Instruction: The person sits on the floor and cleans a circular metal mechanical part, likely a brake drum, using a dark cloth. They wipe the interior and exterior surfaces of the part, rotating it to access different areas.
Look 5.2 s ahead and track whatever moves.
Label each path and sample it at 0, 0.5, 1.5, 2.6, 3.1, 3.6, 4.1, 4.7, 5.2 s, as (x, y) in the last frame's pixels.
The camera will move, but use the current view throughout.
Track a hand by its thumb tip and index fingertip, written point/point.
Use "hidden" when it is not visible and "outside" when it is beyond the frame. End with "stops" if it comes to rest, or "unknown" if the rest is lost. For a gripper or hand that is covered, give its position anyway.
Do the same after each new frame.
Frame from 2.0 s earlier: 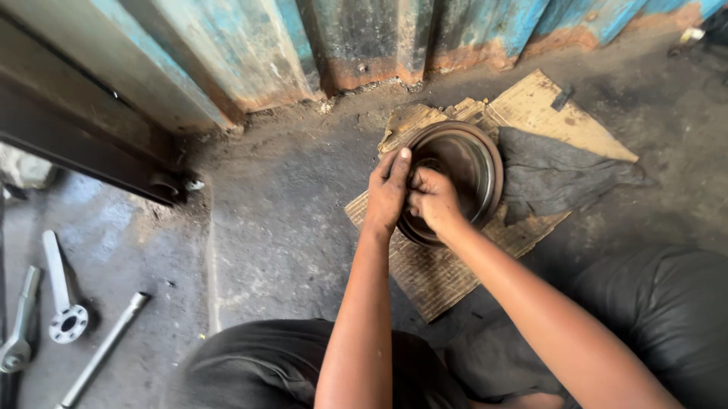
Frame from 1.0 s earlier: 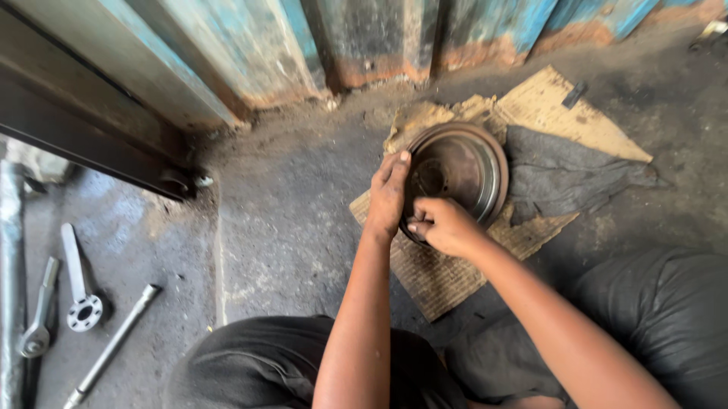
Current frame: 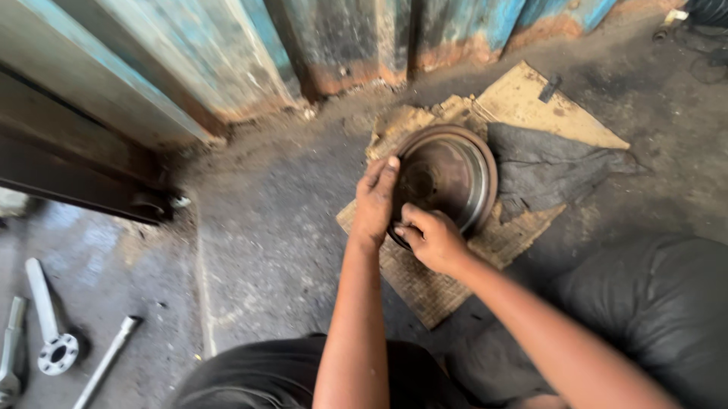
round rusty metal brake drum: (441, 185) (440, 191) (434, 198) (429, 213) (437, 215) (432, 230) (438, 216) (442, 195) (438, 199)
left hand: (395, 163)/(403, 161) (399, 164)/(405, 161) (391, 173)/(394, 165) (393, 170)/(403, 170) (401, 177)/(411, 174) (406, 175)/(390, 160) (427, 179)/(423, 166) (389, 157)/(407, 176) (404, 159)/(410, 156)
right hand: (402, 229)/(411, 226) (439, 138)/(445, 146) (442, 146)/(443, 154) (409, 165)/(410, 169) (412, 170)/(416, 181) (412, 187)/(420, 195) (416, 188)/(417, 189) (400, 186)/(406, 191) (421, 155)/(421, 164)

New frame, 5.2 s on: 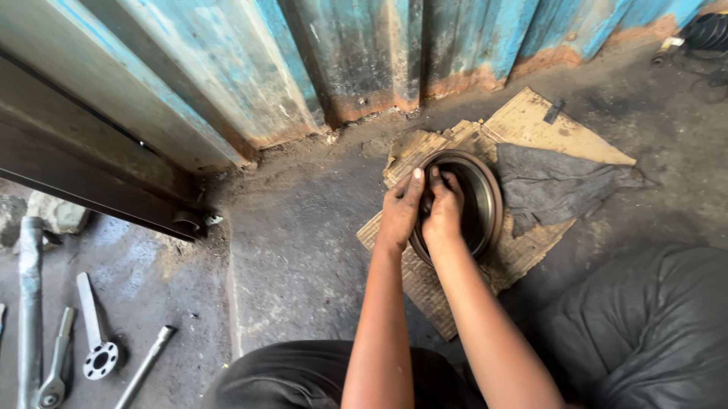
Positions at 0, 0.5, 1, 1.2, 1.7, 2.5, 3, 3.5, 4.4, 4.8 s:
round rusty metal brake drum: (453, 209) (452, 212) (454, 215) (455, 208) (449, 210) (451, 232) (452, 226) (457, 242) (441, 216) (448, 208)
left hand: (420, 172)/(425, 171) (413, 173)/(422, 173) (413, 175)/(425, 176) (410, 173)/(421, 172) (404, 177)/(408, 172) (422, 182)/(429, 179) (416, 186)/(424, 183) (418, 193)/(427, 194) (398, 176)/(401, 176) (383, 169)/(406, 180)
right hand: (435, 169)/(436, 178) (435, 168)/(438, 180) (435, 171)/(436, 182) (417, 191)/(419, 199) (413, 197)/(416, 205) (448, 173)/(442, 185) (440, 171)/(433, 181) (454, 182)/(446, 201) (399, 211)/(402, 213) (403, 189)/(411, 182)

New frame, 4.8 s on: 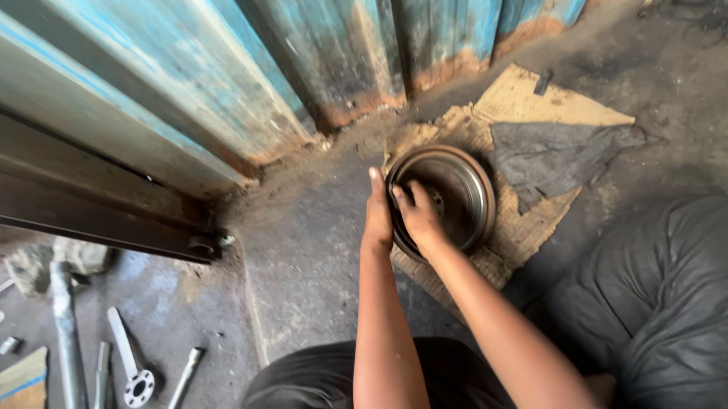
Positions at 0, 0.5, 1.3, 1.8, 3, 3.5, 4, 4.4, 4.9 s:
small brown piece of sandpaper: hidden hidden hidden hidden hidden hidden (396, 149) (396, 149) (401, 164)
left hand: (371, 173)/(397, 181) (385, 172)/(396, 184) (386, 178)/(398, 176) (387, 179)/(401, 181) (392, 175)/(409, 177) (391, 173)/(405, 174) (394, 173)/(409, 175) (390, 178)/(405, 182) (394, 172)/(396, 175)
right hand: (395, 190)/(403, 183) (414, 175)/(412, 175) (410, 184)/(404, 201) (412, 171)/(410, 188) (414, 183)/(433, 185) (419, 175)/(445, 176) (434, 132)/(412, 142) (460, 129)/(456, 136) (417, 172)/(405, 158)

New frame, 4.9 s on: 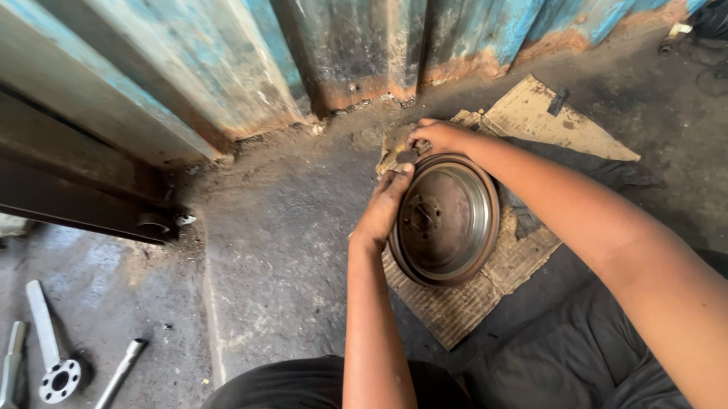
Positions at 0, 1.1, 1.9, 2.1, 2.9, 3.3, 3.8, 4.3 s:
dark grey cloth rag: (574, 168) (574, 168) (588, 193) (565, 197) (574, 182) (582, 196) (578, 201) (566, 213)
small brown piece of sandpaper: (407, 156) (521, 205) hidden hidden hidden hidden hidden hidden
left hand: (408, 171)/(405, 170) (408, 162)/(410, 176) (395, 171)/(393, 181) (394, 172)/(399, 179) (390, 172)/(397, 183) (393, 172)/(402, 182) (393, 171)/(399, 179) (408, 165)/(399, 179)
right hand: (422, 165)/(410, 148) (529, 243)/(530, 228) (502, 241)/(504, 233) (492, 261)/(491, 252) (650, 170)/(642, 176) (521, 213)/(529, 210) (510, 231)/(519, 223) (502, 278)/(506, 270)

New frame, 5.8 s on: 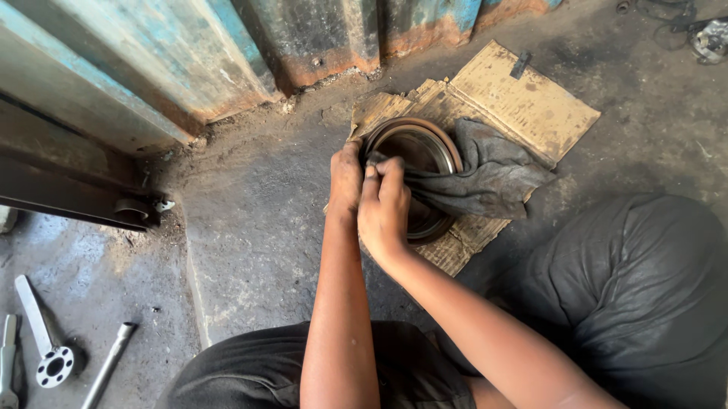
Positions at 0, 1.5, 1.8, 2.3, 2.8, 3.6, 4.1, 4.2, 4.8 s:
dark grey cloth rag: (483, 176) (443, 162) (449, 169) (485, 159) (450, 174) (486, 162) (484, 153) (485, 151) (492, 159)
left hand: (354, 141)/(374, 149) (361, 138)/(370, 136) (361, 137)/(370, 135) (361, 129)/(374, 135) (364, 120)/(377, 132) (373, 122)/(380, 137) (374, 127)/(378, 135) (378, 132)/(378, 135) (381, 138)/(382, 139)
right hand: (371, 169)/(376, 175) (446, 81)/(428, 85) (432, 131)/(441, 84) (386, 129)/(403, 113) (426, 119)/(431, 87) (434, 109)/(441, 103) (394, 131)/(394, 121) (398, 129)/(398, 124) (438, 141)/(438, 137)

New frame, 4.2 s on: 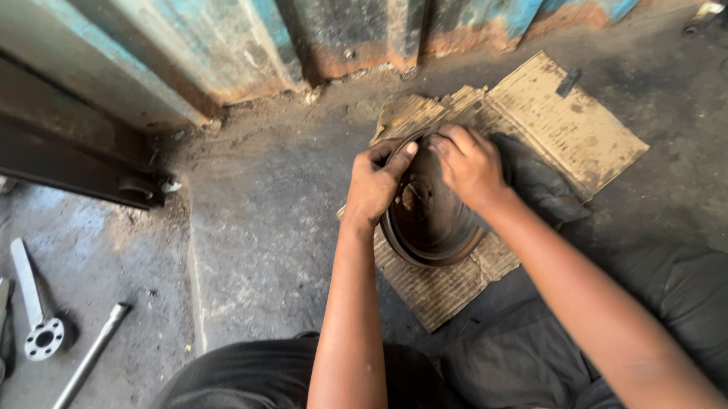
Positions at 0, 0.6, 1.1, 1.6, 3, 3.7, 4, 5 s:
round rusty metal brake drum: (433, 198) (433, 200) (434, 205) (433, 208) (446, 195) (473, 204) (466, 209) (556, 155)
dark grey cloth rag: (530, 182) (534, 189) (523, 190) (512, 220) (602, 169) (602, 169) (602, 169) hidden
left hand: (413, 147)/(412, 148) (416, 153)/(416, 153) (412, 155)/(411, 153) (406, 156)/(408, 153) (399, 137)/(404, 141) (331, 119)/(370, 110) (346, 118)/(379, 117) (435, 143)/(474, 153)
right hand: (434, 144)/(436, 138) (476, 161)/(476, 157) (485, 205)/(486, 198) (467, 250)/(467, 243) (533, 155)/(501, 145) (484, 174)/(491, 174) (438, 218)/(447, 188) (618, 128)/(570, 136)

